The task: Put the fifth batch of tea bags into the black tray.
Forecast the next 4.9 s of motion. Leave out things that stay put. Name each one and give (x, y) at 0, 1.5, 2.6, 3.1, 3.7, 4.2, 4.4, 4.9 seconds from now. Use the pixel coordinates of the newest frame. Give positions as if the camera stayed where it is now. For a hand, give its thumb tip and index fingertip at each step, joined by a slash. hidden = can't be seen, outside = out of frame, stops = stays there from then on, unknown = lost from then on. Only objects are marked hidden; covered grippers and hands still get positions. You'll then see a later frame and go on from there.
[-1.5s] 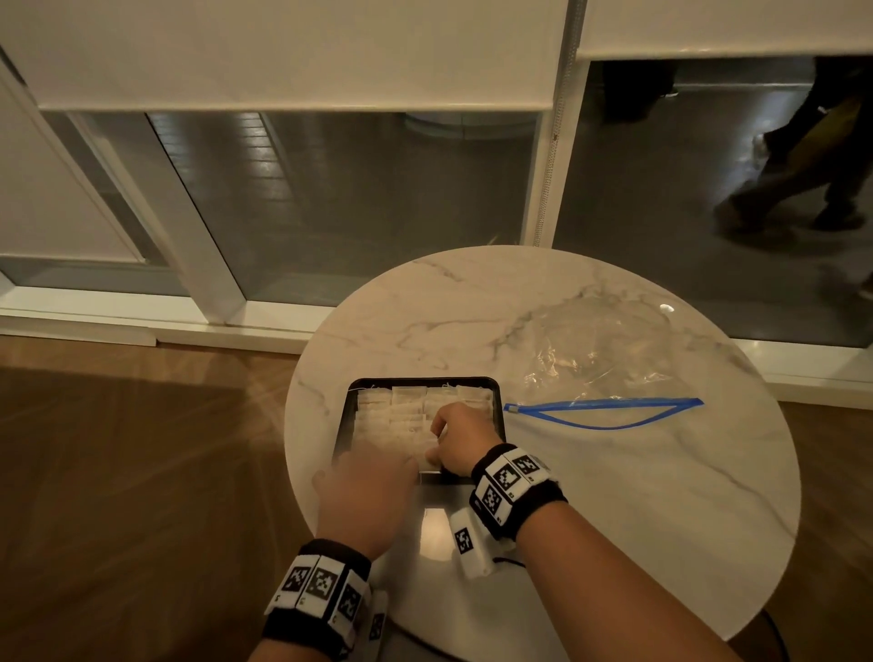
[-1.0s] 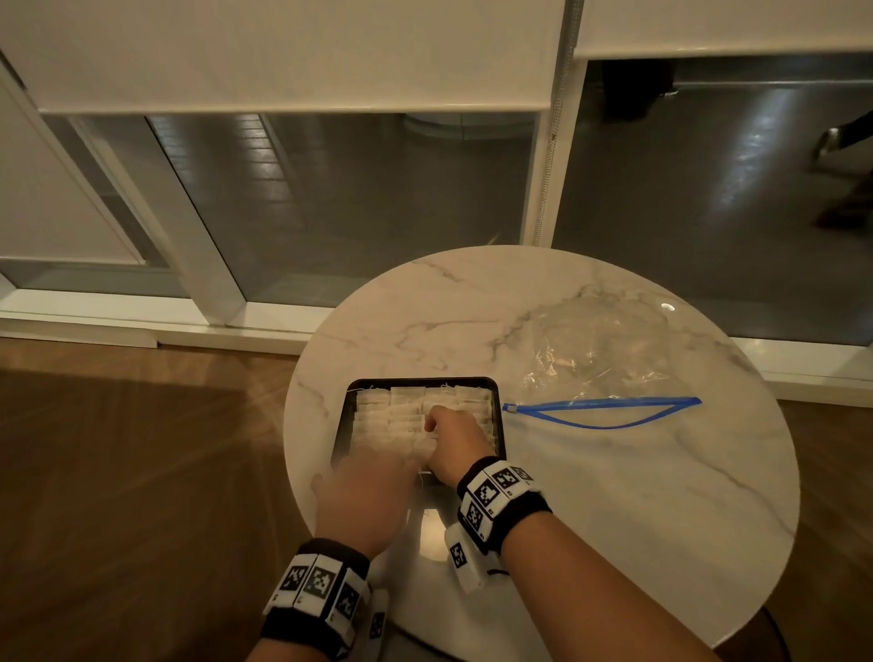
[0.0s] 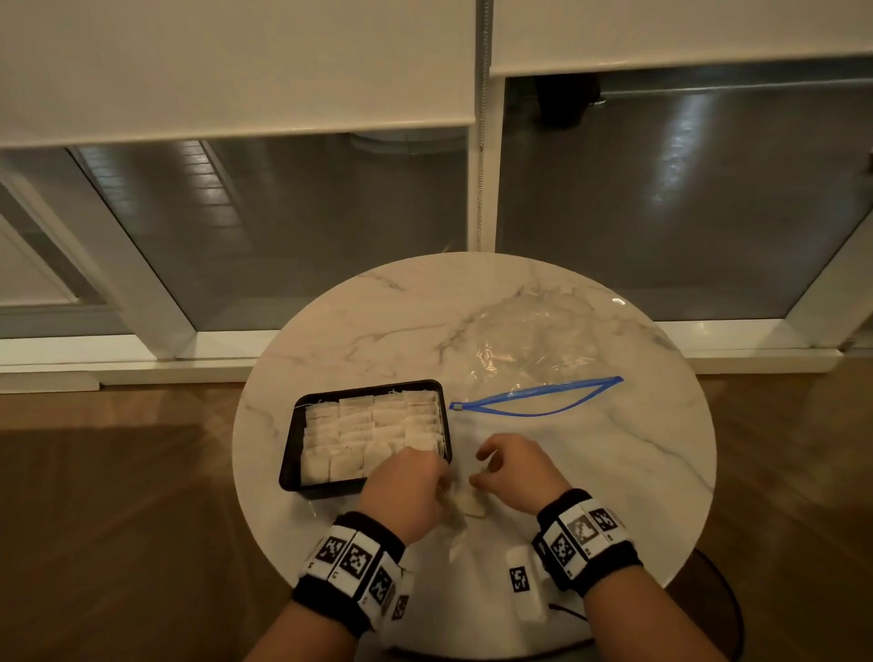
white tea bag: (467, 501) (450, 444) (433, 466) (421, 451) (402, 440) hidden hidden hidden
left hand: (441, 487)/(450, 480) (432, 446)/(436, 447) (419, 445)/(430, 442) (389, 445)/(398, 450) (385, 465)/(384, 474) (385, 463)/(380, 475) (385, 462)/(380, 477) (382, 464)/(382, 463)
right hand: (469, 477)/(477, 457) (446, 470)/(444, 443) (435, 444)/(428, 444) (428, 454)/(428, 453) (404, 438)/(399, 436) (406, 449)/(395, 432) (401, 442)/(397, 431) (401, 437)/(385, 426)

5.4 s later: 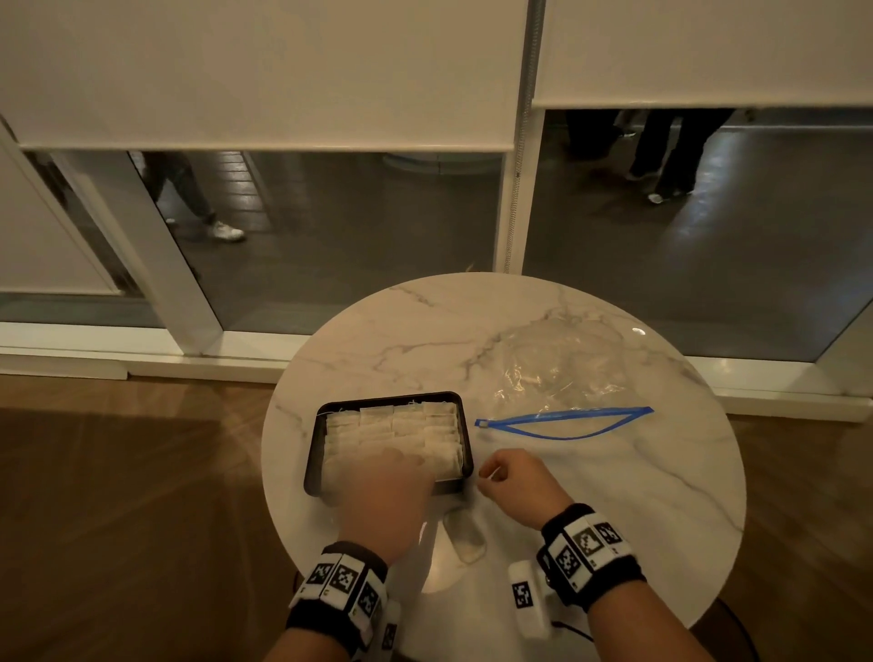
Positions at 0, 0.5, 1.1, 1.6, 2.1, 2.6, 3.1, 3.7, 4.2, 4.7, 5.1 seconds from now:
white tea bag: (465, 534) (466, 540) (484, 543) (472, 445) (462, 466) (461, 464) (465, 477) (473, 448) (446, 447) (431, 453) hidden
left hand: (424, 469)/(423, 462) (429, 480)/(426, 479) (430, 459)/(435, 462) (454, 455)/(458, 458) (453, 458)/(460, 457) (459, 458)/(463, 443) (452, 452)/(456, 456) (420, 478)/(417, 470) (432, 488)/(422, 484) stops
right hand: (478, 476)/(477, 472) (452, 519)/(454, 503) (472, 520)/(478, 515) (481, 451)/(475, 431) (464, 449)/(466, 429) (463, 452)/(460, 450) (461, 449)/(461, 450) (482, 436)/(482, 433) (446, 436)/(438, 434) (440, 449)/(425, 446) (441, 447)/(431, 447)

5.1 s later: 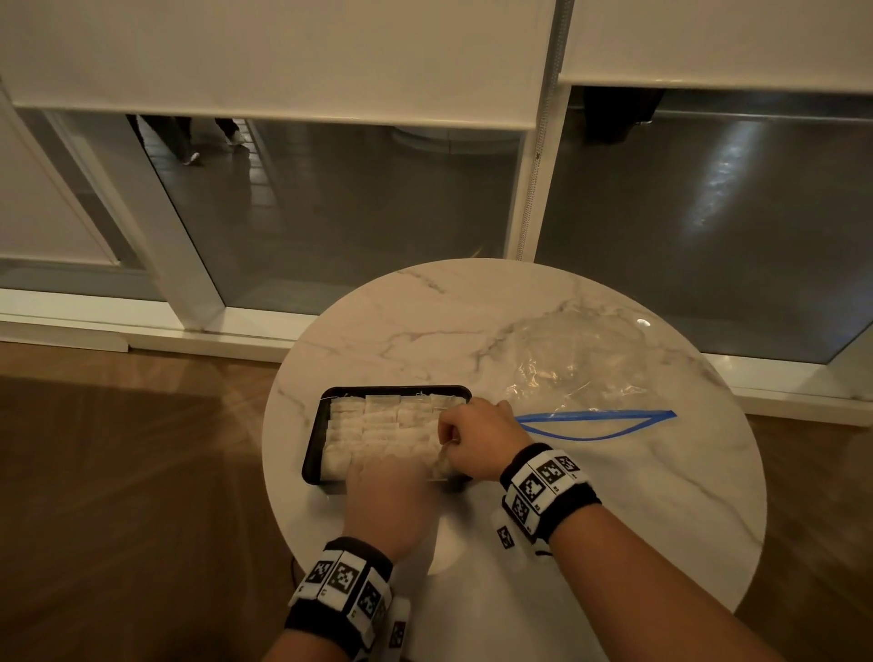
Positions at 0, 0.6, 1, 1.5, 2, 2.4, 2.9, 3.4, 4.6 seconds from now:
left hand: (434, 482)/(425, 476) (435, 479)/(428, 471) (442, 476)/(438, 461) (429, 474)/(425, 462) (399, 480)/(375, 471) (394, 475)/(383, 471) (395, 476)/(392, 473) (396, 479)/(391, 473) (371, 469)/(373, 461)
right hand: (451, 442)/(441, 442) (453, 443)/(447, 442) (463, 435)/(448, 427) (439, 485)/(450, 491) (441, 484)/(442, 488) (436, 488)/(422, 479) (433, 489)/(423, 478) (430, 489)/(425, 478) (431, 477)/(423, 460)

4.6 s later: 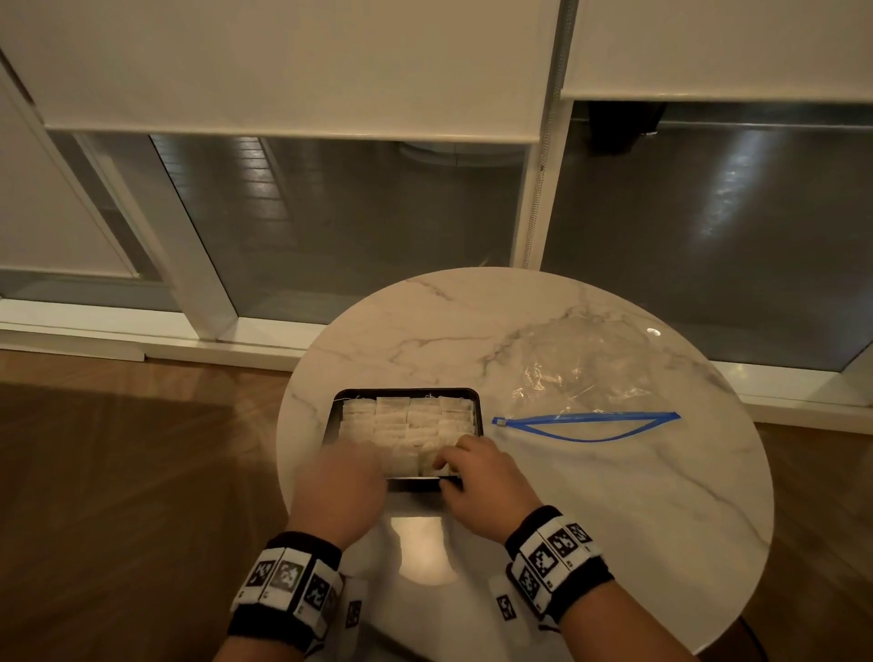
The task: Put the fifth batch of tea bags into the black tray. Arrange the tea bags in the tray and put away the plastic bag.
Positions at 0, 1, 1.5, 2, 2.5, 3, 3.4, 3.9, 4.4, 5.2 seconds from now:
black tray of tea bags: (404, 438) (400, 411) (397, 409) (395, 404) stops
clear plastic bag with blue zipper: (587, 375) (587, 375) (587, 375) (587, 375) (587, 375) (587, 375) (589, 373) (588, 364) (556, 355) (543, 337)
left hand: (381, 468)/(383, 460) (314, 419)/(317, 413) (316, 419)/(312, 434) (313, 415)/(307, 420) (319, 409)/(304, 419) (468, 414)/(465, 415) (528, 423)/(530, 413) (546, 439)/(546, 423) (528, 376)/(448, 263) (532, 343)/(548, 346)
right hand: (440, 476)/(431, 460) (446, 451)/(453, 452) (464, 435)/(463, 454) (463, 430)/(462, 446) (473, 435)/(470, 443) (505, 430)/(503, 439) (618, 405)/(662, 394) (618, 400)/(627, 391) (643, 382)/(628, 360) (496, 409)/(550, 335)

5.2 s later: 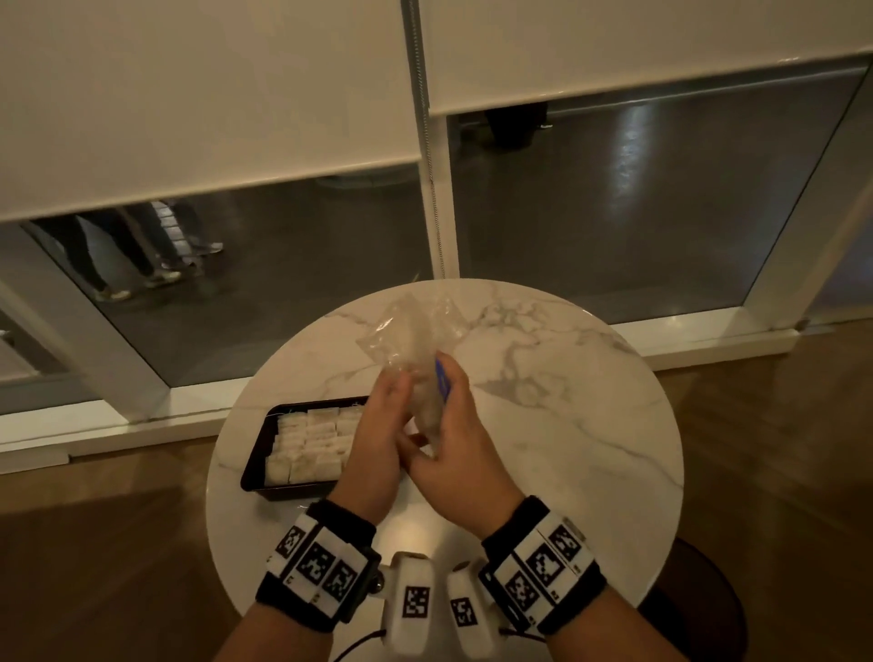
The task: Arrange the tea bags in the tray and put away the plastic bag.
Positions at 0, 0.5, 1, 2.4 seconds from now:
clear plastic bag with blue zipper: (417, 358) (535, 368) (604, 380) (731, 526)
left hand: (403, 368)/(430, 364) (512, 447)/(496, 342) (581, 389)/(598, 362) (757, 449)/(750, 443)
right hand: (390, 438)/(427, 354) (532, 382)/(571, 323) (610, 387)/(609, 360) (731, 536)/(754, 529)

